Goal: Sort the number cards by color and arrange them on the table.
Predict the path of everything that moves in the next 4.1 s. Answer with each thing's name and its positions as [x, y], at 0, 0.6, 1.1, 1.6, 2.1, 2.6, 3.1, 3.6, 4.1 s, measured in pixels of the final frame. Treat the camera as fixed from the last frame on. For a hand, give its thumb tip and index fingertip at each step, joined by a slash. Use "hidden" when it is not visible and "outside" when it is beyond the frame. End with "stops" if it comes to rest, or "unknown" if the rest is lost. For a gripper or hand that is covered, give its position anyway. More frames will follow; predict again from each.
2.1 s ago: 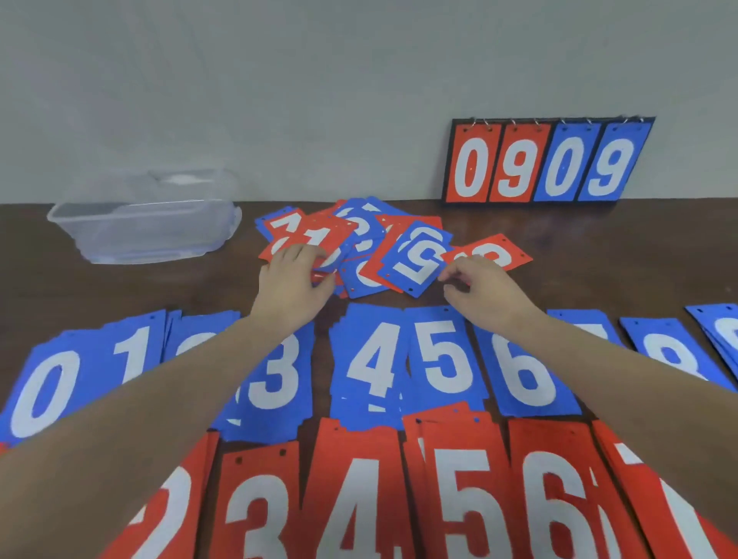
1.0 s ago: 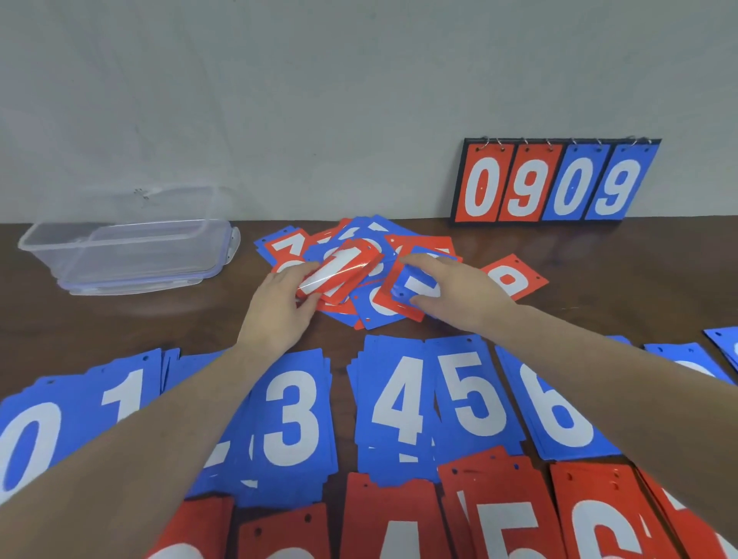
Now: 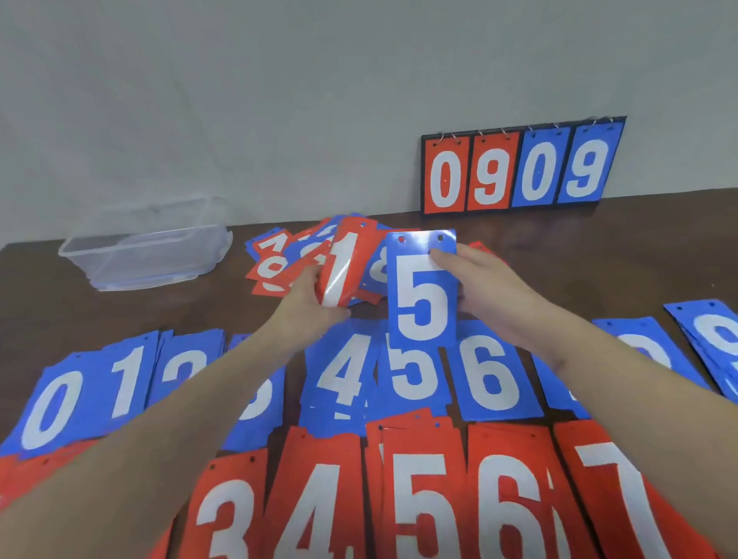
red number 1 card: [344, 267] [365, 330] [191, 429] [29, 516] [37, 515] stops
blue number 5 card: [422, 292] [490, 339] [385, 393] [198, 457] [249, 455] [452, 391] [417, 350] stops
red number 9 card: [481, 250] [481, 250] [481, 250] [481, 250] [481, 250] [481, 250] [481, 250] [481, 250] [454, 270]
left hand: [353, 307]/[329, 264] [352, 345]/[355, 338] [169, 442]/[160, 409] outside [69, 476]/[80, 444] [284, 400]/[293, 386] [340, 339]/[344, 327] [333, 280]/[326, 273] [328, 275]/[297, 254]
right hand: [430, 251]/[418, 255] [490, 289]/[473, 293] [357, 339]/[355, 333] [183, 405]/[179, 396] [243, 396]/[246, 383] [452, 347]/[453, 325] [421, 315]/[422, 298] [434, 275]/[439, 256] [437, 274]/[457, 240]

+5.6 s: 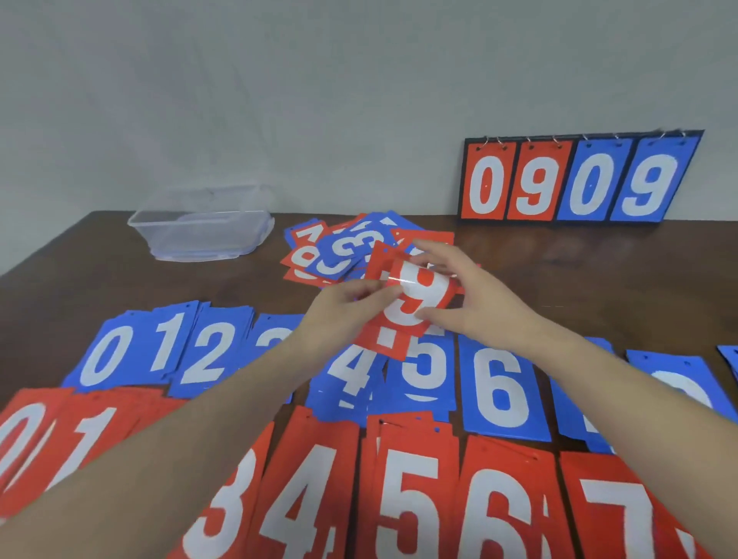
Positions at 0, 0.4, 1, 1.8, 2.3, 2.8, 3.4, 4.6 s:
red number 1 card: [382, 311] [288, 359] [113, 430] [96, 413] stops
red number 9 card: [416, 293] [322, 336] [241, 385] [515, 422] outside outside outside outside
left hand: [396, 285]/[401, 289] [277, 356]/[288, 359] [47, 439]/[61, 420] [298, 421]/[310, 408] [605, 477]/[609, 478] [668, 485]/[667, 483] [443, 416]/[445, 414] [344, 250]/[327, 226]
right hand: [419, 314]/[412, 244] [319, 316]/[330, 305] [201, 357]/[195, 357] [492, 404]/[480, 393] outside outside [614, 454]/[611, 425] [392, 280]/[412, 247]

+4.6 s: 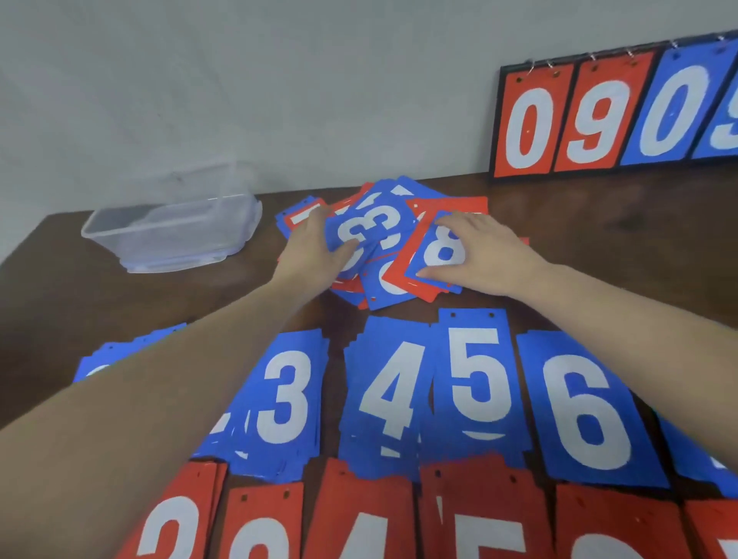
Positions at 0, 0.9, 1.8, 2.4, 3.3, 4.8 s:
blue number 3 card: [367, 225] [370, 227] [282, 316] [201, 385] [271, 400] [271, 400]
blue number 8 card: [442, 249] [445, 254] [434, 304] [380, 346] [509, 401] outside
left hand: [354, 239]/[328, 208] [356, 256]/[348, 215] [243, 292]/[252, 284] [166, 385]/[154, 379] [285, 351]/[291, 327] [539, 344]/[559, 332]
right hand: [421, 272]/[439, 223] [435, 268]/[423, 231] [432, 254]/[421, 263] [372, 316]/[368, 305] [516, 372]/[512, 363] outside

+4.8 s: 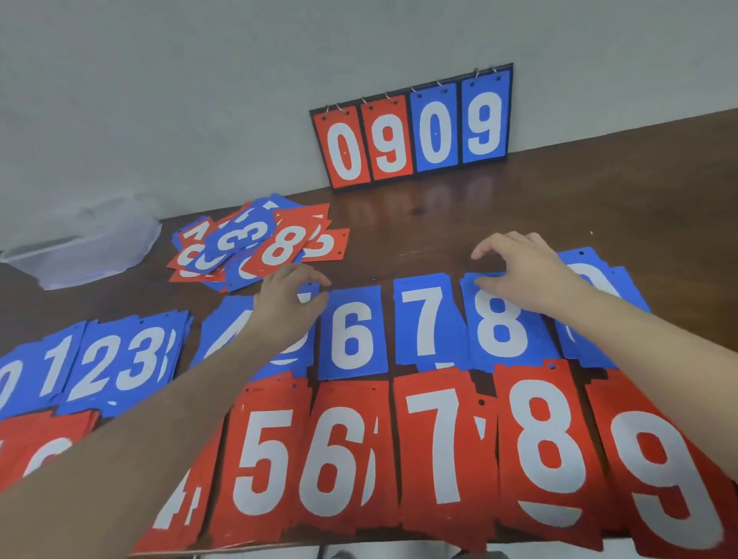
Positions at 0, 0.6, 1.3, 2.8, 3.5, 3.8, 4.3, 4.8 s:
blue number 3 card: [241, 234] [241, 234] [236, 235] [188, 279] [92, 345] [87, 359] [134, 354] [134, 354]
red number 8 card: [283, 246] [283, 246] [289, 249] [275, 294] [258, 324] [233, 336] [309, 319] [489, 371]
left hand: [322, 296]/[327, 283] [228, 271]/[230, 256] [225, 249]/[217, 229] [181, 254]/[186, 249] [97, 318]/[98, 309] [100, 329]/[96, 317] [165, 326]/[166, 302] [300, 309]/[308, 297]
right hand: [479, 281]/[473, 258] [318, 258]/[319, 241] [266, 261]/[290, 216] [267, 257]/[277, 248] [249, 287]/[246, 275] [220, 301]/[215, 286] [288, 283]/[278, 271] [471, 318]/[456, 308]

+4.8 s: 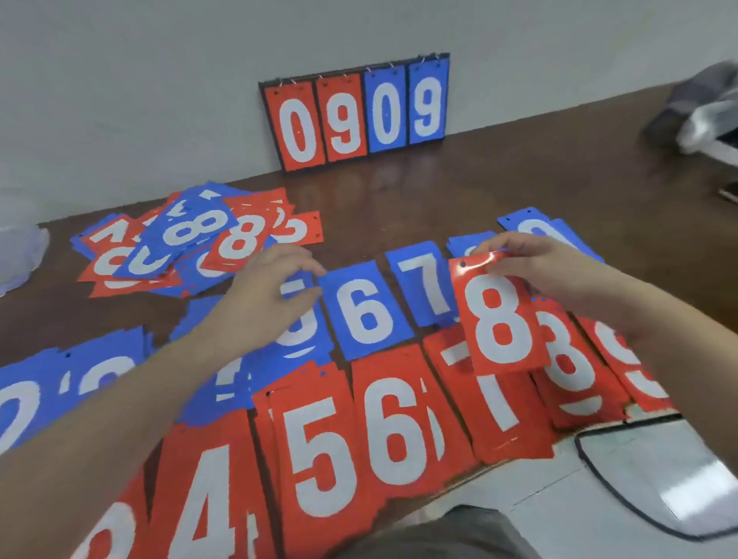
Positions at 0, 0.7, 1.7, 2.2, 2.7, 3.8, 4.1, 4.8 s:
red number 8 card: [498, 315] [556, 344] stops
red number 8 card: [240, 239] [240, 239] [240, 239] [244, 237] [229, 248] [247, 238] [248, 244] [281, 282]
red number 9 card: [294, 229] [294, 229] [294, 229] [292, 230] [317, 220] [346, 207] [335, 240] [354, 261]
left hand: [314, 290]/[323, 276] [395, 279]/[403, 268] [172, 277]/[173, 260] [235, 265]/[238, 236] [236, 263]/[226, 238] [246, 254]/[241, 217] [247, 267]/[235, 226] [264, 298]/[263, 253]
right hand: [488, 268]/[476, 261] [522, 296]/[526, 286] [263, 237]/[259, 227] [292, 237]/[284, 216] [324, 229]/[340, 209] [340, 221]/[352, 181] [349, 252]/[348, 217] [361, 253]/[356, 249]

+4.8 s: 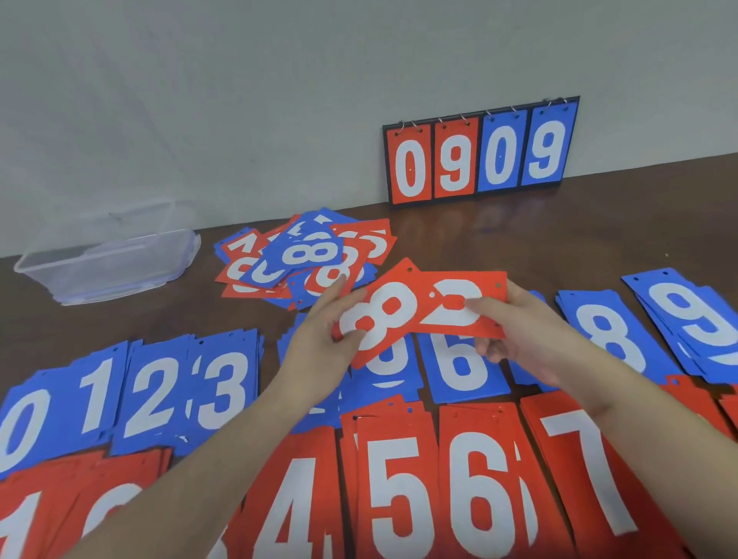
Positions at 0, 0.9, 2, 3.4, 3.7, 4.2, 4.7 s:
red number 8 card: [382, 313] [478, 343] outside hidden hidden hidden hidden
red number 9 card: [455, 303] [556, 362] outside hidden hidden hidden hidden
red number 6 card: [242, 270] [242, 270] [242, 270] [242, 270] [242, 270] [233, 278] [228, 286]
blue number 8 card: [308, 252] [308, 252] [308, 252] [308, 252] [308, 252] [311, 256] [330, 257]
left hand: [366, 326]/[373, 286] [446, 340]/[457, 314] [702, 463]/[704, 353] [249, 309]/[251, 290] [233, 289]/[230, 269] [229, 278]/[229, 269] [231, 290]/[214, 271]
right hand: [465, 298]/[459, 292] [573, 334]/[564, 316] outside [372, 293]/[365, 271] [332, 283]/[323, 260] [320, 269]/[321, 261] [321, 260]/[345, 239]

